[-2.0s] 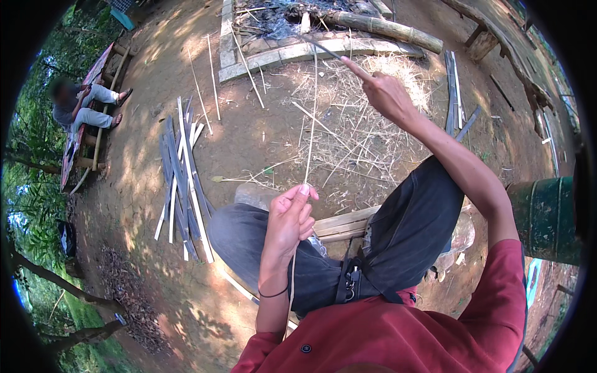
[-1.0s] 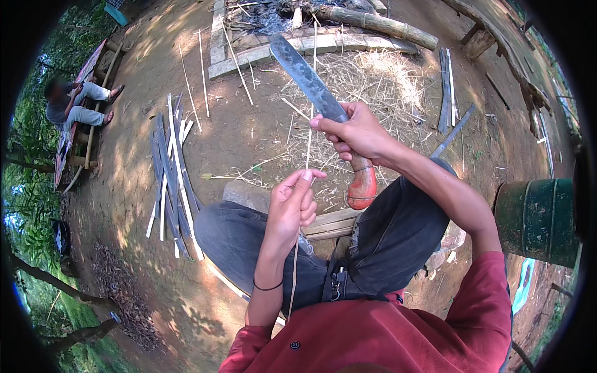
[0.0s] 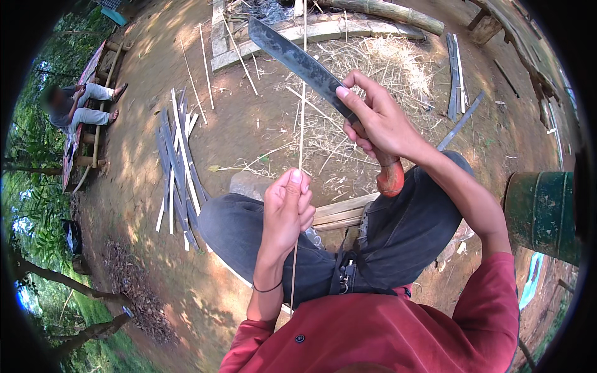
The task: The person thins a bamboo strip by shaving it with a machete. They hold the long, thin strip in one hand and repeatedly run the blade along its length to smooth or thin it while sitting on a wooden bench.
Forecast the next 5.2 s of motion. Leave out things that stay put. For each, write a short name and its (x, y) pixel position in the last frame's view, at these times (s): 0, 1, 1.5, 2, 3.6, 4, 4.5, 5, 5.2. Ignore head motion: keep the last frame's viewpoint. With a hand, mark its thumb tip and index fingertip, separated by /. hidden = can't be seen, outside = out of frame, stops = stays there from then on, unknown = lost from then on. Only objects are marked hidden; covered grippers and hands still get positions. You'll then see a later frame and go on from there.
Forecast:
machete with red wooden handle: (328, 88) (304, 129) (322, 97) (305, 134) (357, 61) (332, 96) (310, 135) (313, 124) (309, 134)
long thin bamboo strip: (300, 157) (297, 167) (299, 166) hidden (320, 169) (306, 170) (298, 171) (301, 172) (296, 173)
left hand: (297, 171)/(305, 193) (291, 178)/(298, 202) (288, 177)/(296, 204) unknown
right hand: (343, 90)/(345, 100) (333, 125)/(342, 137) (343, 111)/(353, 126) (334, 134)/(341, 142) (370, 69)/(361, 81) (354, 105)/(360, 120) (339, 141)/(351, 152) (339, 137)/(349, 148) (336, 142)/(348, 152)

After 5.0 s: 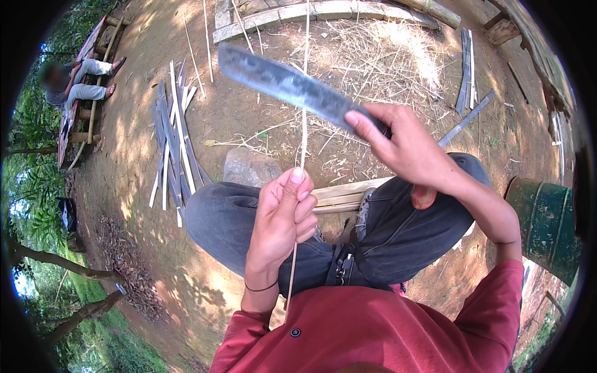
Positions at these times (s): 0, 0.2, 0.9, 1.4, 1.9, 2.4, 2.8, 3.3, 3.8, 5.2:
machete with red wooden handle: (322, 101) (316, 112) (330, 93) (317, 120) (315, 131) (322, 106) (320, 120) (315, 146) (321, 114) (342, 77)
long thin bamboo strip: (304, 154) (298, 155) (310, 153) (306, 151) (312, 155) (316, 152) (317, 154) (316, 164) (321, 154) (321, 156)
left hand: (291, 165)/(300, 197) (288, 167)/(296, 198) (300, 165)/(304, 198) (297, 161)/(302, 191) (303, 160)/(308, 191) (306, 163)/(309, 194) (307, 166)/(311, 196) (311, 161)/(312, 191) (314, 164)/(315, 194) (319, 176)/(334, 185)
right hand: (351, 118)/(360, 131) (347, 124)/(358, 136) (352, 113)/(370, 131) (344, 129)/(360, 144) (341, 142)/(357, 152) (349, 123)/(367, 135) (347, 130)/(364, 142) (340, 152)/(356, 161) (348, 130)/(364, 143) (364, 89)/(373, 107)

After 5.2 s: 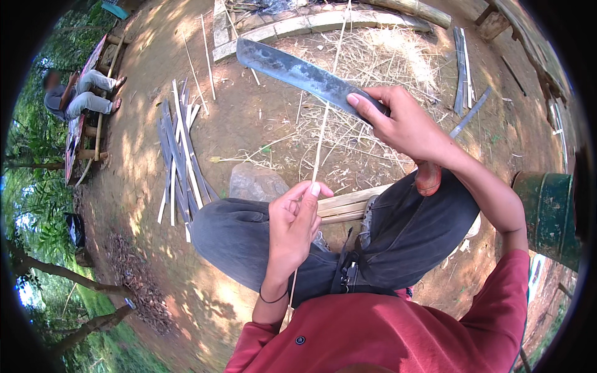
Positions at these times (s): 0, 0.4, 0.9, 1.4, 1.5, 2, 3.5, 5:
machete with red wooden handle: (331, 90) (321, 108) (313, 124) (305, 134) (312, 99) (304, 149) (314, 106) (306, 156)
long thin bamboo strip: (316, 166) (308, 165) (304, 163) (294, 161) (293, 157) (295, 167) (301, 156) (303, 172)
left hand: (315, 185)/(331, 193) (309, 185)/(323, 195) (305, 182)/(319, 188) (296, 181)/(310, 182) (296, 180)/(310, 180) (298, 176)/(312, 178) (301, 177)/(314, 180) (303, 178)/(316, 187)
right hand: (352, 99)/(364, 116) (345, 111)/(356, 125) (338, 136)/(355, 143) (333, 135)/(352, 145) (337, 117)/(353, 130) (327, 150)/(340, 153) (333, 120)/(349, 128) (325, 158)/(341, 163)

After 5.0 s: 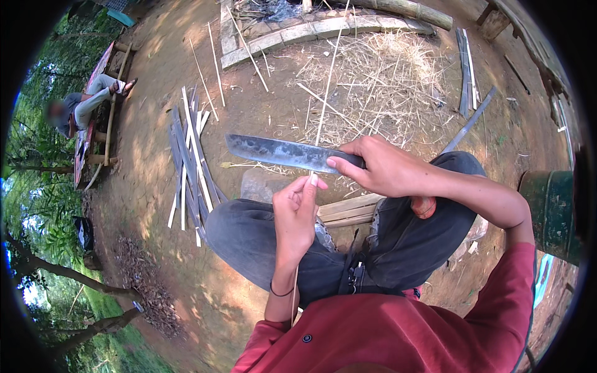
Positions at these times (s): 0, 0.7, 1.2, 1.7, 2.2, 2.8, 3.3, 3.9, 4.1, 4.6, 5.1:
machete with red wooden handle: (315, 159) (344, 82) (334, 86) (362, 46) (360, 42) (383, 37) (350, 55) (324, 80) (323, 80) (319, 61) (345, 37)
long thin bamboo strip: (312, 173) (319, 157) (324, 159) (325, 158) (333, 158) (336, 165) (296, 131) (314, 120) (312, 116) (309, 109) (334, 114)
left hand: (313, 179)/(325, 188) (313, 175)/(329, 189) (320, 177)/(344, 192) (316, 195)/(338, 202) (328, 204)/(342, 204) (328, 204)/(347, 205) (299, 149)/(308, 148) (319, 139)/(327, 138) (323, 141)/(332, 141) (336, 167)/(340, 156) (351, 208)/(360, 204)
right hand: (332, 160)/(348, 164) (332, 112)/(338, 112) (322, 115)/(337, 115) (339, 66)/(360, 76) (342, 62)/(355, 67) (359, 45)/(370, 52) (331, 77)/(353, 79) (313, 106)/(315, 103) (312, 108)/(316, 104) (302, 89)/(314, 84) (321, 54)/(335, 53)

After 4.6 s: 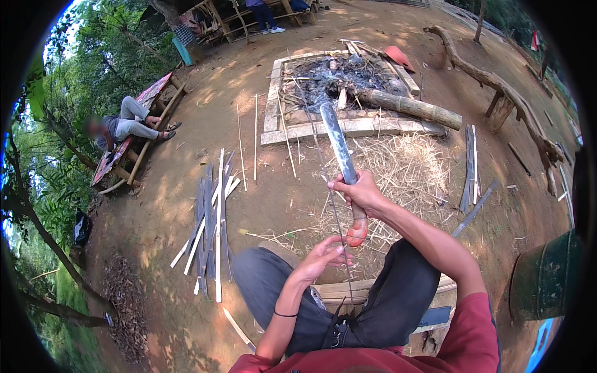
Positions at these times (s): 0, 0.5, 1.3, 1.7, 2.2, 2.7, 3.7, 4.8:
machete with red wooden handle: (346, 166) (367, 148) (350, 160) (336, 179) (362, 154) (371, 154) (391, 147) (324, 180)
long thin bamboo strip: (332, 200) (349, 207) (333, 193) (312, 180) (239, 166) (228, 173) (261, 124) (292, 192)
left hand: (343, 246)/(347, 240) (349, 281)/(357, 280) (304, 149)/(308, 151) (307, 152)/(310, 154) (239, 160)/(242, 161) (220, 168)/(223, 167) (259, 131)/(265, 131) (299, 174)/(301, 185)
right hand: (330, 185)/(339, 182) (348, 159)/(358, 159) (333, 178)/(341, 176) (327, 199)/(333, 193) (356, 164)/(357, 165) (364, 161)/(363, 160) (386, 156)/(386, 157) (341, 194)/(347, 188)

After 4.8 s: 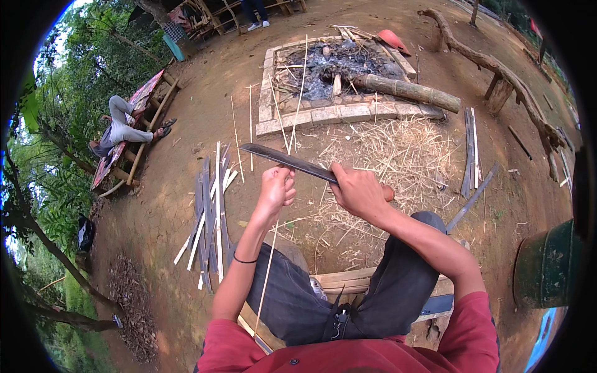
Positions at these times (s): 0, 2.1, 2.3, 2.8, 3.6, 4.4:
machete with red wooden handle: (315, 171) (366, 119) (374, 125) (374, 139) (307, 191) (382, 117)
long thin bamboo strip: (283, 185) (307, 200) (311, 201) (328, 205) (311, 205) (311, 215)
left hand: (289, 165)/(292, 177) (307, 201)/(313, 212) (310, 207)/(317, 220) (323, 216)/(331, 230) (315, 203)/(322, 211) (306, 226)/(310, 238)
right hand: (334, 184)/(341, 177) (373, 138)/(378, 148) (355, 133)/(355, 144) (352, 148)/(361, 154) (335, 202)/(343, 196) (385, 132)/(389, 146)

